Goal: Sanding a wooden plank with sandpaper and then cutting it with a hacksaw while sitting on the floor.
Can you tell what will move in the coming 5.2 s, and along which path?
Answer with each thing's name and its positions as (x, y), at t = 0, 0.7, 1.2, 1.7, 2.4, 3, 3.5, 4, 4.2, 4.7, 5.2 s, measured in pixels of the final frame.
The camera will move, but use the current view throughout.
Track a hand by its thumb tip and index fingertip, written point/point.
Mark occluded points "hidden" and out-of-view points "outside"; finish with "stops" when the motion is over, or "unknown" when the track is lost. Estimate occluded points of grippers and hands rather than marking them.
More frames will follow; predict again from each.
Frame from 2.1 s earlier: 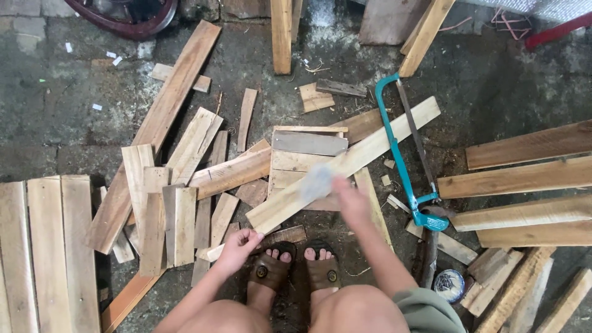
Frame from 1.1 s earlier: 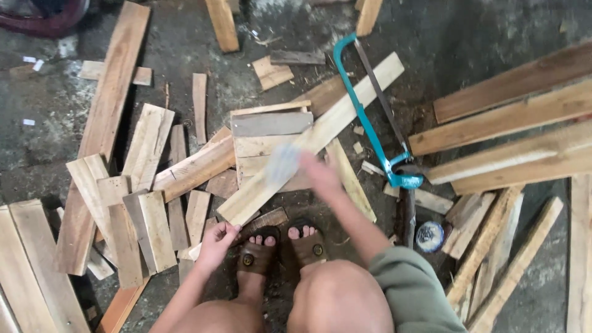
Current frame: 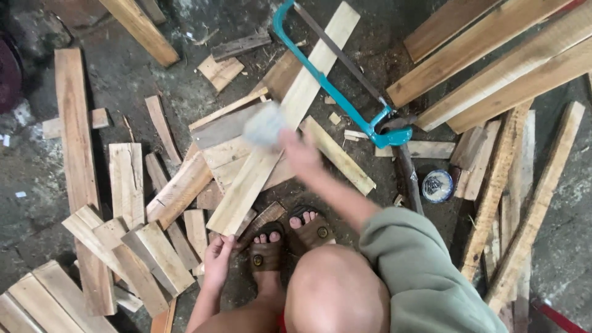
long pale wooden plank: (284, 120) (289, 124) (287, 124) (286, 130) (261, 138) (209, 211) (239, 195) (243, 193) (244, 193) (240, 194) (230, 214)
piece of sandpaper: (265, 127) (276, 136) (265, 143) (239, 191) (300, 156) (303, 146) (239, 209) (254, 191) (312, 130) (279, 157) (228, 193)
left hand: (229, 239)/(233, 246) (232, 238)/(235, 245) (181, 233)/(213, 218) (193, 232)/(222, 223) (203, 226)/(203, 234) (92, 313)/(105, 311) (140, 285)/(142, 287) (147, 285)/(149, 287) (147, 285)/(151, 288) (140, 295)/(139, 292) (124, 318)/(115, 313)
right hand: (286, 144)/(282, 139) (290, 153)/(288, 147) (290, 158)/(283, 151) (268, 193)/(258, 185) (310, 170)/(307, 167) (316, 165)/(313, 154) (260, 207)/(249, 203) (285, 206)/(268, 185) (321, 149)/(313, 139) (296, 174)/(285, 168) (260, 198)/(243, 196)

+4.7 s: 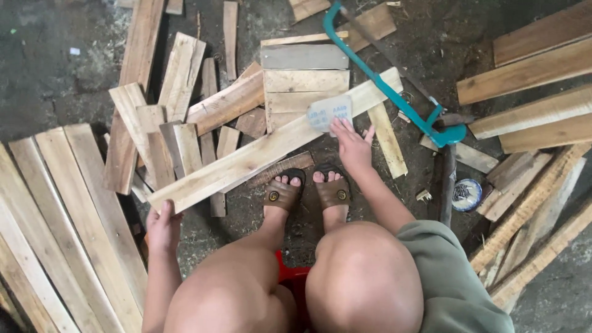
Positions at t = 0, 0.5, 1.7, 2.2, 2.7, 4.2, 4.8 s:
long pale wooden plank: (278, 142) (266, 155) (266, 149) (268, 151) (268, 149) (262, 152) (260, 151)
piece of sandpaper: (329, 114) (272, 133) (218, 152) (255, 130) (259, 128) (249, 137) (231, 149)
left hand: (165, 203)/(165, 200) (151, 215)/(145, 208) (154, 208)/(146, 201) (158, 206)/(147, 198) (157, 204)/(148, 197) (160, 206)/(151, 197) (159, 209)/(150, 200)
right hand: (341, 137)/(331, 128) (300, 147)/(285, 140) (257, 148)/(239, 151) (279, 131)/(264, 131) (273, 150)/(270, 139) (272, 144)/(252, 142) (261, 155)/(236, 150)

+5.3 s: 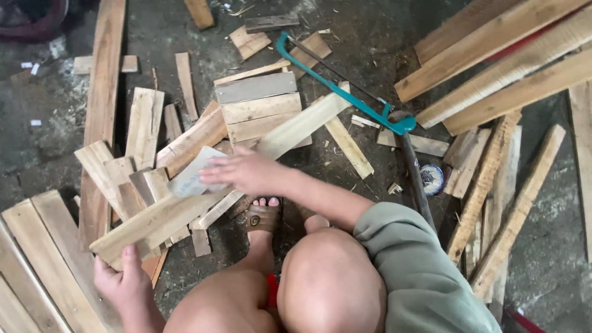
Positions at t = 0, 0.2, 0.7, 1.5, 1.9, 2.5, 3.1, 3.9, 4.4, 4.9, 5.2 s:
long pale wooden plank: (226, 174) (221, 176) (227, 172) (228, 173) (228, 170) (228, 173) (223, 168) (229, 167) (196, 178) (200, 176) (202, 175)
piece of sandpaper: (199, 173) (238, 142) (221, 154) (228, 144) (232, 140) (210, 160) (176, 177) (198, 165) (326, 112) (335, 118) (343, 124)
left hand: (128, 247)/(118, 241) (126, 249)/(118, 242) (129, 247)/(119, 241) (134, 240)/(123, 237) (130, 242)/(122, 236) (131, 243)/(121, 236) (127, 242)/(117, 237) (132, 239)/(122, 233) (77, 253)/(75, 251) unknown
right hand: (230, 179)/(205, 174) (245, 154)/(235, 149) (241, 167)/(225, 160) (251, 160)/(234, 153) (245, 153)/(243, 146) (226, 167)/(214, 165) (205, 178)/(200, 177) (224, 166)/(207, 164) (331, 126)/(334, 115) (341, 133)/(336, 136) (350, 136)/(345, 138)

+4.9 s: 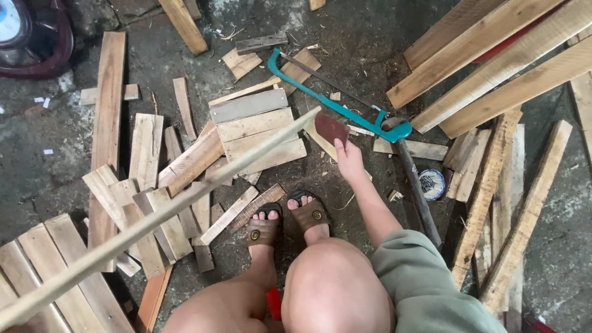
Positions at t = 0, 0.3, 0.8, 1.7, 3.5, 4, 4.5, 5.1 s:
long pale wooden plank: (201, 188) (203, 187) (219, 186) (240, 185) (238, 188) (240, 190) (245, 184) (250, 181)
piece of sandpaper: (331, 129) (340, 134) (348, 137) (269, 162) (286, 145) (273, 160) (265, 160) (304, 120)
right hand: (338, 143)/(333, 146) (347, 146)/(343, 147) (356, 148)/(351, 149) (283, 175)/(269, 164) (321, 145)/(302, 141) (292, 164)/(287, 159) (280, 160)/(280, 156) (307, 137)/(307, 134)

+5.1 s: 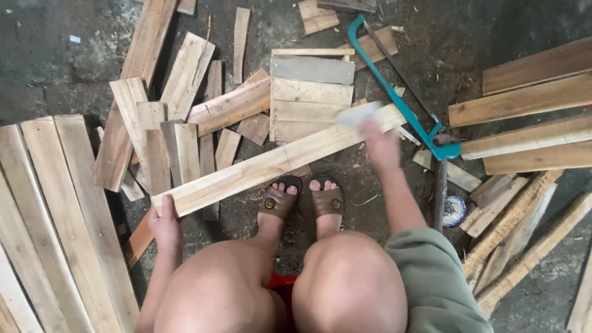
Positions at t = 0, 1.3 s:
long pale wooden plank: (279, 160) (314, 150)
piece of sandpaper: (359, 117) (264, 176)
left hand: (165, 198)/(162, 198) (184, 185)/(207, 179)
right hand: (356, 136)/(356, 131) (284, 176)/(276, 167)

